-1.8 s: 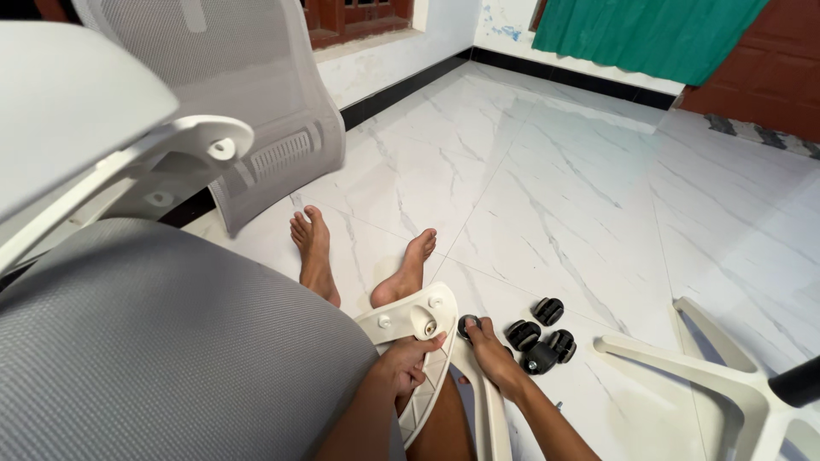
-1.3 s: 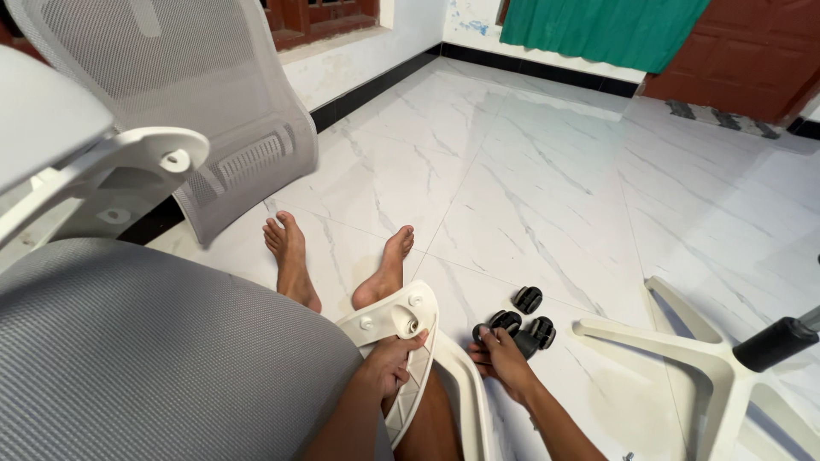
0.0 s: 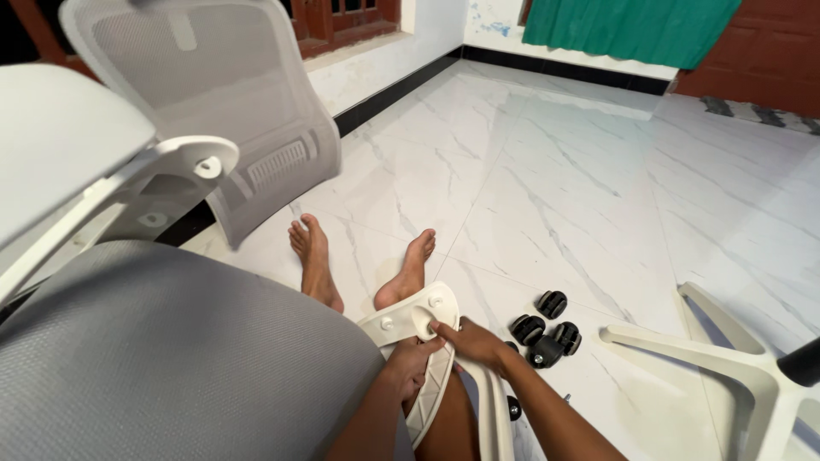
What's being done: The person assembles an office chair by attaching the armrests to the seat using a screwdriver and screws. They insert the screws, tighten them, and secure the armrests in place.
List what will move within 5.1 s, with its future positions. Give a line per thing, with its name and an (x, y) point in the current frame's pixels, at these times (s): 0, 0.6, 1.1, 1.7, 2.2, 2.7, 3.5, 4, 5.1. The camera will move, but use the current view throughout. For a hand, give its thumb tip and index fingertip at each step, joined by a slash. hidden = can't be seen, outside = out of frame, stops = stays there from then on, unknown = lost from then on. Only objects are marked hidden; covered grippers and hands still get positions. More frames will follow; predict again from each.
grey padded chair seat with white brackets: (186, 365) (227, 409) (185, 426) (107, 377) (127, 395) (209, 406) (219, 417) (259, 404) (252, 399)
white plastic armrest: (493, 410) (484, 408) (483, 410) (458, 412) (450, 420) (487, 385) (501, 395) (501, 392) (503, 351)
metal hex key: hidden (324, 280) hidden hidden hidden hidden hidden hidden (429, 296)
left hand: (442, 341)/(439, 336) (316, 325)/(318, 328) (85, 261)/(56, 268) (48, 123)/(14, 149) (34, 174)/(17, 187) (41, 320)/(42, 319) (44, 332)/(49, 331) (92, 338)/(81, 339) (446, 296)/(437, 283)
right hand: (435, 325)/(443, 338) (427, 319)/(428, 327) (425, 321)/(429, 323) (414, 319)/(412, 322) (409, 322)/(413, 321) (413, 294)/(433, 287) (422, 296)/(448, 295) (427, 295)/(452, 294) (439, 269)/(464, 262)

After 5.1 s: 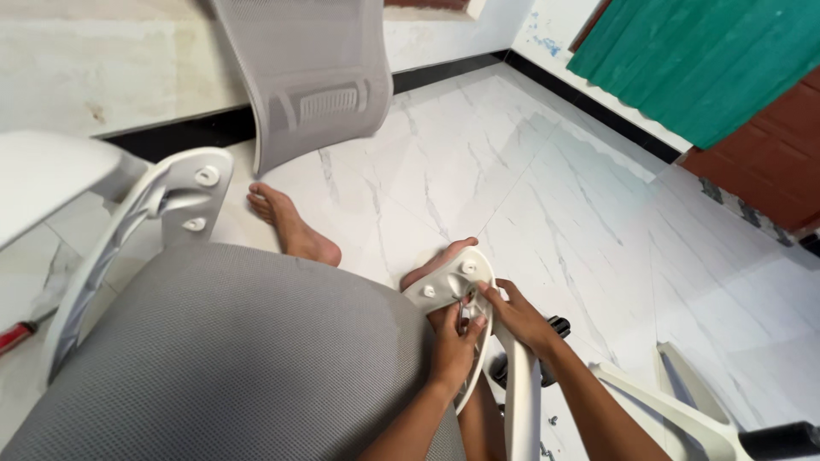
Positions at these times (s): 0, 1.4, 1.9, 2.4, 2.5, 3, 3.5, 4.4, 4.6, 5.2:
grey padded chair seat with white brackets: (243, 359) (246, 365) (261, 352) (268, 345) (271, 340) (276, 342) (274, 347) (272, 343) stops
white plastic armrest: (521, 391) (528, 408) (516, 411) (511, 418) (512, 421) (513, 419) (543, 410) (557, 383) (556, 373) (566, 375)
metal hex key: (461, 311) (463, 298) (459, 307) (445, 300) (445, 295) (457, 306) (450, 301) (456, 301) stops
left hand: (482, 318)/(471, 300) (478, 317)/(465, 299) (465, 319)/(459, 301) (454, 305)/(455, 296) (454, 301)/(457, 289) (475, 319)/(464, 299) (464, 321)/(457, 295) (470, 323)/(462, 295) stops
right hand: (486, 289)/(500, 287) (482, 303)/(497, 286) (478, 308)/(491, 289) (479, 311)/(491, 292) (479, 313)/(492, 294) (488, 291)/(483, 294) (501, 295)/(487, 294) (499, 289)/(480, 290) (495, 279)/(486, 294) (499, 287)/(490, 302)

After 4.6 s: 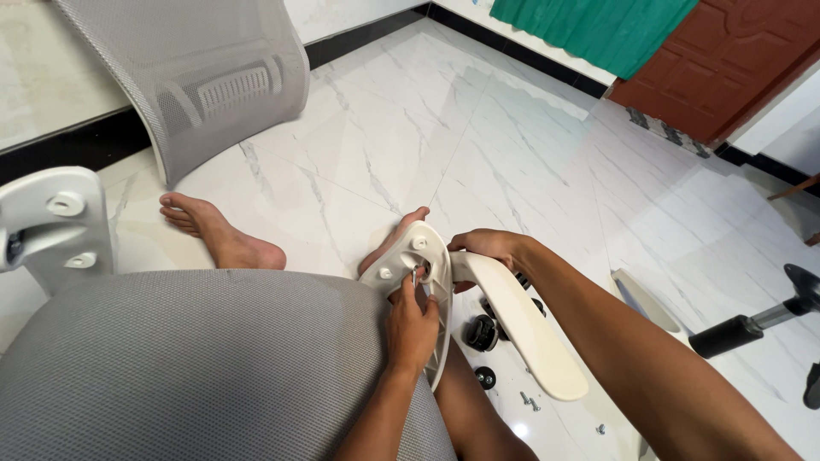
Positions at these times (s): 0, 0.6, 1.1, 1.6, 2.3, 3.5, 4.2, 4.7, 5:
grey padded chair seat with white brackets: (211, 371) (211, 371) (211, 369) (213, 367) (212, 366) (204, 361) (193, 373) (206, 363) (216, 369)
white plastic armrest: (528, 327) (538, 326) (540, 324) (537, 313) (540, 326) (530, 336) (532, 332) (535, 325) (535, 324)
round black plastic cap: (484, 378) (484, 378) (484, 378) (484, 378) (484, 378) (484, 378) (480, 376) (485, 374) (550, 252)
metal hex key: (415, 277) (417, 276) (421, 276) (423, 282) (411, 276) (426, 312) (421, 309) hidden hidden
left hand: (435, 297)/(419, 268) (436, 299)/(421, 269) (434, 298)/(419, 268) (435, 301)/(420, 270) (432, 296)/(414, 268) (414, 268)/(417, 268) (412, 268)/(415, 269) (419, 261)/(422, 262) (418, 262)/(420, 264)
right hand: (451, 244)/(445, 260) (456, 251)/(450, 268) (451, 250)/(446, 265) (451, 244)/(445, 264) (428, 259)/(441, 262) (428, 264)/(430, 269) (478, 374)/(479, 367) (478, 372)/(479, 368) (561, 250)/(554, 248)

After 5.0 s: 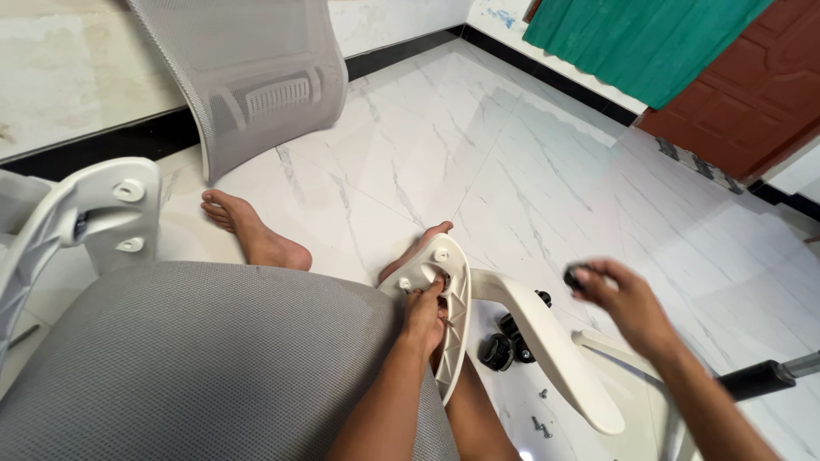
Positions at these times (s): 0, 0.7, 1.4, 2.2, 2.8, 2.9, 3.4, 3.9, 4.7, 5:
grey padded chair seat with white brackets: (237, 365) (224, 364) (218, 365) (218, 365) (232, 359) (234, 356) (229, 359) (227, 358) (212, 350) (225, 342)
white plastic armrest: (553, 348) (549, 344) (552, 342) (551, 342) (541, 319) (544, 324) (557, 353) (550, 349) (542, 342) (544, 349)
round black plastic cap: (575, 277) (360, 299) (334, 321) (333, 319) (370, 270) (405, 242) (445, 263) (444, 262) (463, 236) (465, 235)
right hand: (585, 275)/(577, 273) (355, 308)/(363, 300) (335, 341)/(337, 311) (333, 335)/(333, 316) (379, 278)/(371, 267) (414, 250)/(409, 243) (451, 262)/(448, 257) (450, 261)/(449, 259) (470, 231)/(461, 240) (468, 231)/(458, 244)

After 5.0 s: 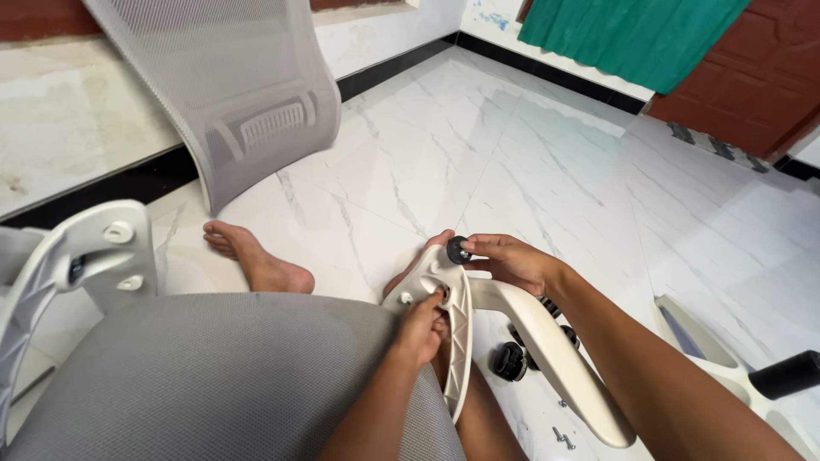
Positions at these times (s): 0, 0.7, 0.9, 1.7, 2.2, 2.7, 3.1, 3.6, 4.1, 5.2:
grey padded chair seat with white brackets: (224, 382) (268, 365) (268, 365) (268, 365) (268, 365) (268, 365) (268, 365) (268, 365) (268, 365) (273, 369)
round black plastic cap: (459, 250) (455, 259) (455, 258) (456, 257) (452, 260) (454, 258) (455, 258) (454, 264) (445, 258) (496, 262)
metal hex key: hidden (385, 354) (413, 327) (385, 345) (382, 345) (378, 344) (378, 349) (389, 291) (429, 259) hidden
left hand: (442, 290)/(444, 296) (383, 366)/(371, 352) (409, 333)/(409, 325) (414, 336)/(398, 315) (420, 337)/(406, 329) (423, 343)/(411, 338) (420, 344)/(412, 345) (401, 295)/(399, 305) (463, 260)/(462, 267) (490, 271)/(497, 251)
right hand: (466, 242)/(458, 256) (458, 250)/(454, 262) (459, 250)/(455, 265) (461, 250)/(456, 264) (457, 251)/(452, 266) (459, 251)/(454, 265) (460, 251)/(455, 267) (458, 256)/(451, 267) (459, 250)/(454, 264) (538, 218)/(483, 247)

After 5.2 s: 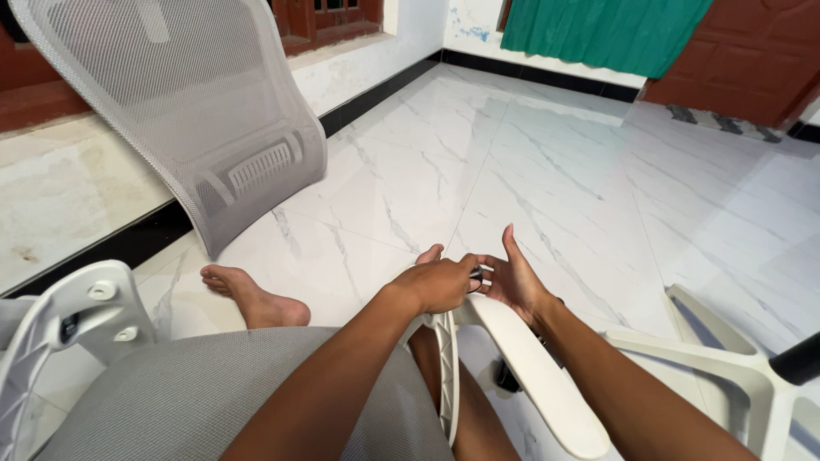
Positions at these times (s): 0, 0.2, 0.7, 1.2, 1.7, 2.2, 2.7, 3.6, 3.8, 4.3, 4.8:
left hand: (469, 284)/(477, 264) (472, 288)/(478, 268) (462, 287)/(470, 277) (465, 286)/(467, 276) (465, 281)/(463, 274) (467, 281)/(471, 270) (462, 281)/(465, 272) (465, 282)/(468, 273) (466, 284)/(468, 275) (463, 281)/(467, 269) (462, 279)/(461, 274)
right hand: (513, 226)/(468, 260) (525, 232)/(470, 266) (516, 252)/(472, 274) (419, 361)/(403, 346) (406, 346)/(399, 346) (401, 347)/(393, 343) (401, 347)/(395, 342) (399, 351)/(395, 345) (398, 345)/(394, 339) (457, 365)/(457, 357) (422, 353)/(424, 343)

